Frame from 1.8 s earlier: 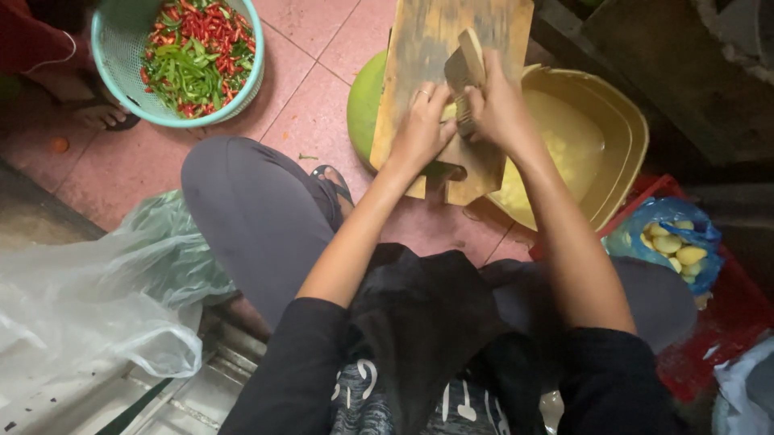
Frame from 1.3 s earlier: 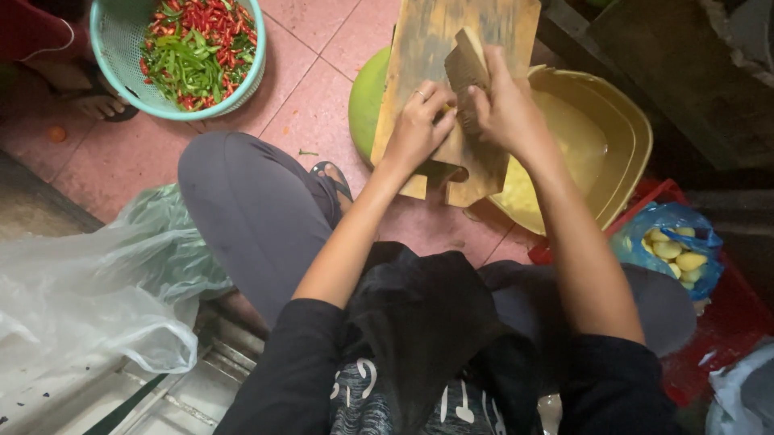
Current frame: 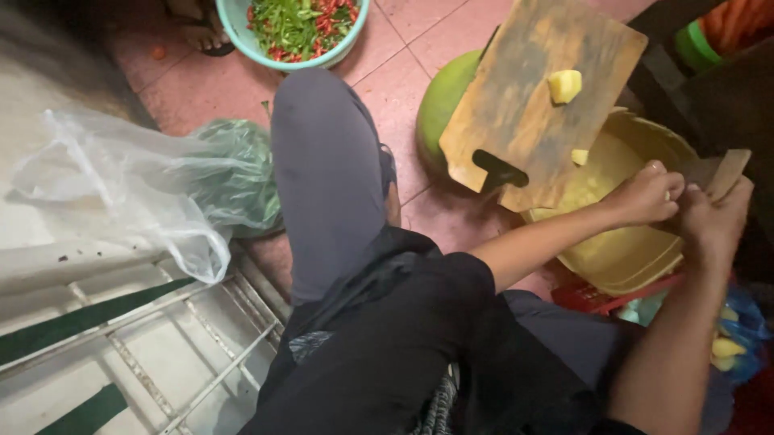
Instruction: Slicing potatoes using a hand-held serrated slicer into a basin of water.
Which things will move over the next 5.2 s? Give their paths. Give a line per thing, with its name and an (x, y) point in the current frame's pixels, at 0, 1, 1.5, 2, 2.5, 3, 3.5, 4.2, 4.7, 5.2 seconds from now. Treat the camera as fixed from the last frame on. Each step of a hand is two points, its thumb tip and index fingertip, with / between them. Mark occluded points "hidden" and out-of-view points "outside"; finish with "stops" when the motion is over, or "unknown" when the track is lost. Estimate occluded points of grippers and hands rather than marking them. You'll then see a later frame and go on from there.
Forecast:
crinkle slicer with wooden handle: (716, 178) (707, 183) (609, 167) (678, 169) (575, 104) (538, 76) (545, 82) (518, 77) (594, 95) (552, 138)
peeled potato slice: (564, 86) (564, 86) (537, 90) (515, 105) (513, 116) (509, 124) (510, 106) (506, 109) (504, 110) (520, 104)
left hand: (674, 201)/(675, 191) (215, 34)/(216, 16) (533, 93)/(557, 72) (527, 115)/(525, 91) (513, 120)/(517, 106) (509, 125)/(516, 107) (509, 116)/(516, 92) (506, 113)/(512, 96) (505, 116)/(499, 105) (529, 103)/(527, 90)
right hand: (692, 194)/(714, 178) (727, 182)/(713, 178) (612, 173)/(644, 154) (675, 170)/(695, 156) (572, 114)/(600, 83) (532, 99)/(549, 79) (547, 95)/(564, 64) (524, 99)/(535, 75) (594, 104)/(617, 74) (556, 140)/(575, 122)

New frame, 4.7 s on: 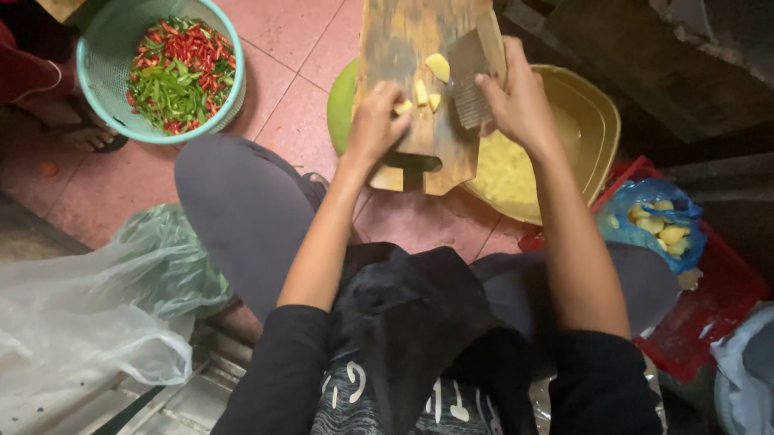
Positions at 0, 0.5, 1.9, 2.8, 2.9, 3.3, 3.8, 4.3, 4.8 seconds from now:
crinkle slicer with wooden handle: (476, 70) (456, 120) (609, 84) (492, 76) (466, 75) (429, 67) (425, 65) (507, 76) (670, 52)
peeled potato slice: (412, 101) (424, 93) (474, 105) hidden hidden hidden hidden hidden hidden
peeled potato slice: (438, 66) (438, 66) (438, 66) (432, 102) (434, 105) hidden hidden hidden hidden
left hand: (411, 110)/(401, 102) (427, 92)/(421, 80) (481, 111)/(482, 86) (428, 105)/(429, 90) (426, 107)/(425, 99) (425, 108)/(426, 103) (422, 112)/(424, 102) (484, 131)/(496, 112) (577, 240)/(594, 236)
right hand: (479, 79)/(489, 44) (460, 121)/(471, 98) (611, 90)/(627, 66) (493, 83)/(510, 54) (471, 82)/(485, 52) (441, 91)/(446, 64) (432, 92)/(439, 66) (501, 108)/(515, 83) (614, 118)/(704, 50)

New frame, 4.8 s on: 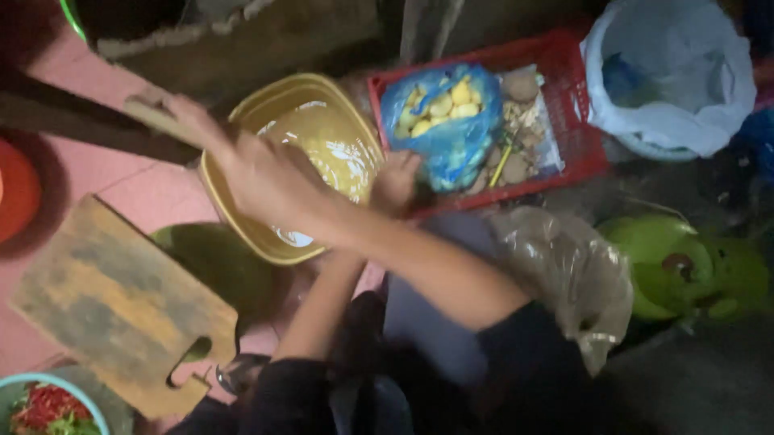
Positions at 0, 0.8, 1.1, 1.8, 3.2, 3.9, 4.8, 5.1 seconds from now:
crinkle slicer with wooden handle: (163, 118) (214, 70) (221, 60) (259, 4) (132, 245) (121, 265) (136, 263) (134, 266)
peeled potato: hidden hidden hidden (323, 154) (151, 286) (148, 294) (151, 298) (156, 299)
left hand: (413, 170)/(418, 152) (455, 97)/(471, 74) (466, 98)/(464, 88) (305, 153)/(318, 131) (162, 286)/(145, 281) (156, 291)/(143, 288) (152, 295)/(143, 297) (154, 293)/(144, 294)
right hand: (232, 169)/(169, 94) (256, 132)/(241, 71) (269, 110)/(244, 49) (253, 5)/outside (150, 251)/(128, 237) (130, 261)/(105, 249) (136, 257)/(94, 243) (139, 260)/(90, 245)

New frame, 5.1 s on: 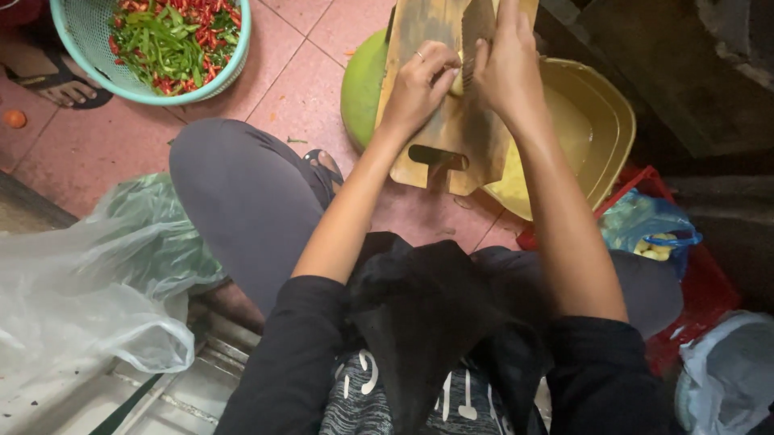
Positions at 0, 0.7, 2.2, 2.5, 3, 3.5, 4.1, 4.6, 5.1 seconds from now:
crinkle slicer with wooden handle: (478, 39) (471, 37) (589, 103) (511, 67) (482, 63) (471, 68) (508, 74) (494, 85) (565, 105)
peeled potato: (457, 80) (457, 73) outside stops
peeled potato slice: hidden hidden (468, 85) (460, 98) (459, 107) (454, 108) (465, 103) (464, 109) hidden
peeled potato slice: hidden hidden (450, 24) (450, 24) (450, 24) (450, 24) (450, 24) (450, 24) (459, 43)
left hand: (453, 71)/(454, 63) (454, 84)/(456, 53) (475, 99)/(480, 66) (442, 104)/(445, 91) (451, 104)/(454, 96) (449, 104)/(451, 95) (458, 113)/(462, 90) (451, 106)/(461, 91) (455, 51)/(456, 27)
right hand: (485, 41)/outside (477, 58)/(499, 19) (593, 107)/(620, 78) (513, 76)/(535, 46) (488, 73)/(505, 40) (481, 76)/(496, 43) (512, 79)/(531, 57) (499, 86)/(515, 61) (564, 107)/(583, 95)

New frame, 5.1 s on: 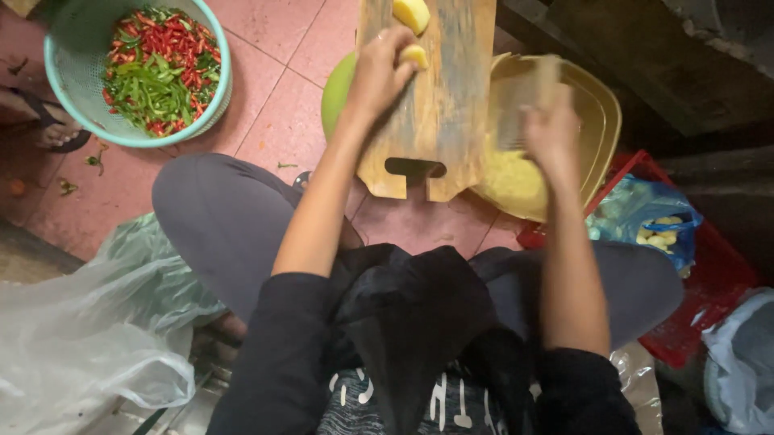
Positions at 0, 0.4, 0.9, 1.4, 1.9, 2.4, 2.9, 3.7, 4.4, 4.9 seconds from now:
crinkle slicer with wooden handle: (528, 103) (516, 77) (429, 51) (475, 56) (499, 72) (430, 61) (433, 55) (634, 100) (557, 90) (427, 49)
peeled potato: (411, 13) (411, 13) (411, 13) (411, 13) (411, 13) (411, 13) (411, 13) (411, 13) (438, 93) (420, 94)
peeled potato slice: (414, 57) (435, 91) (428, 102) (434, 87) (428, 102) (421, 107) hidden hidden hidden hidden
left hand: (414, 64)/(411, 42) (424, 98)/(424, 83) (426, 98)/(426, 88) (435, 101)/(428, 75) (425, 111)/(429, 81) (422, 115)/(424, 95) (418, 115)/(420, 99) (537, 64)/(548, 47) (441, 121)/(437, 65) (417, 101)/(417, 85)
right hand: (527, 106)/(545, 92) (518, 80)/(539, 56) (439, 70)/(448, 44) (476, 55)/(491, 30) (502, 75)/(520, 51) (440, 83)/(451, 61) (433, 80)/(446, 60) (628, 106)/(657, 90) (554, 95)/(574, 68) (435, 62)/(448, 36)

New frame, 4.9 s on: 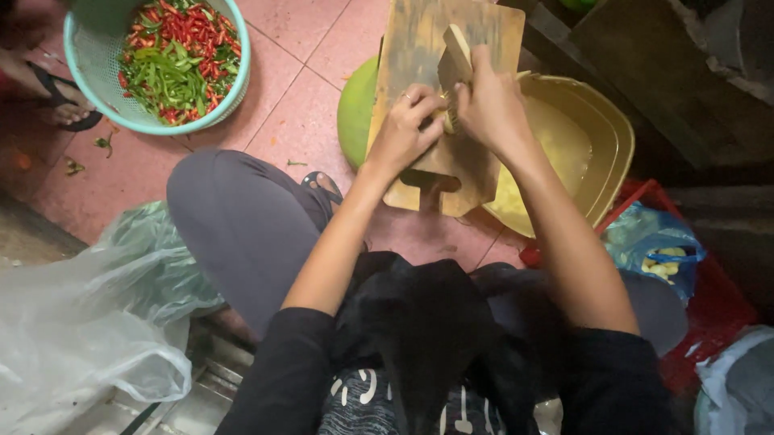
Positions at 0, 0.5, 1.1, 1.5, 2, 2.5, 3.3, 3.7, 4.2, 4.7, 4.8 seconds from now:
crinkle slicer with wooden handle: (455, 70) (438, 70) (475, 65) (459, 97) (452, 101) (438, 98) (749, 153) (720, 151) (498, 68) (453, 63) (461, 63)
peeled potato: (445, 114) (458, 98) (472, 81) (472, 81) (472, 81) (472, 81) (472, 81) (482, 93) (458, 107) (446, 109) (448, 107)
left hand: (440, 119)/(442, 104) (441, 118)/(444, 104) (441, 153)/(437, 125) (437, 147)/(435, 129) (429, 143)/(429, 132) (431, 142)/(434, 128) (591, 165)/(611, 146) (461, 100)/(482, 82) (444, 125)/(442, 94) (440, 120)/(442, 102) (441, 122)/(441, 103)
right hand: (461, 83)/(476, 59) (450, 97)/(458, 75) (480, 74)/(495, 48) (466, 112)/(479, 81) (456, 116)/(469, 87) (448, 119)/(460, 95) (747, 160)/outside (717, 154)/(742, 139) (501, 75)/(523, 46) (465, 81)/(474, 57) (468, 84)/(479, 63)

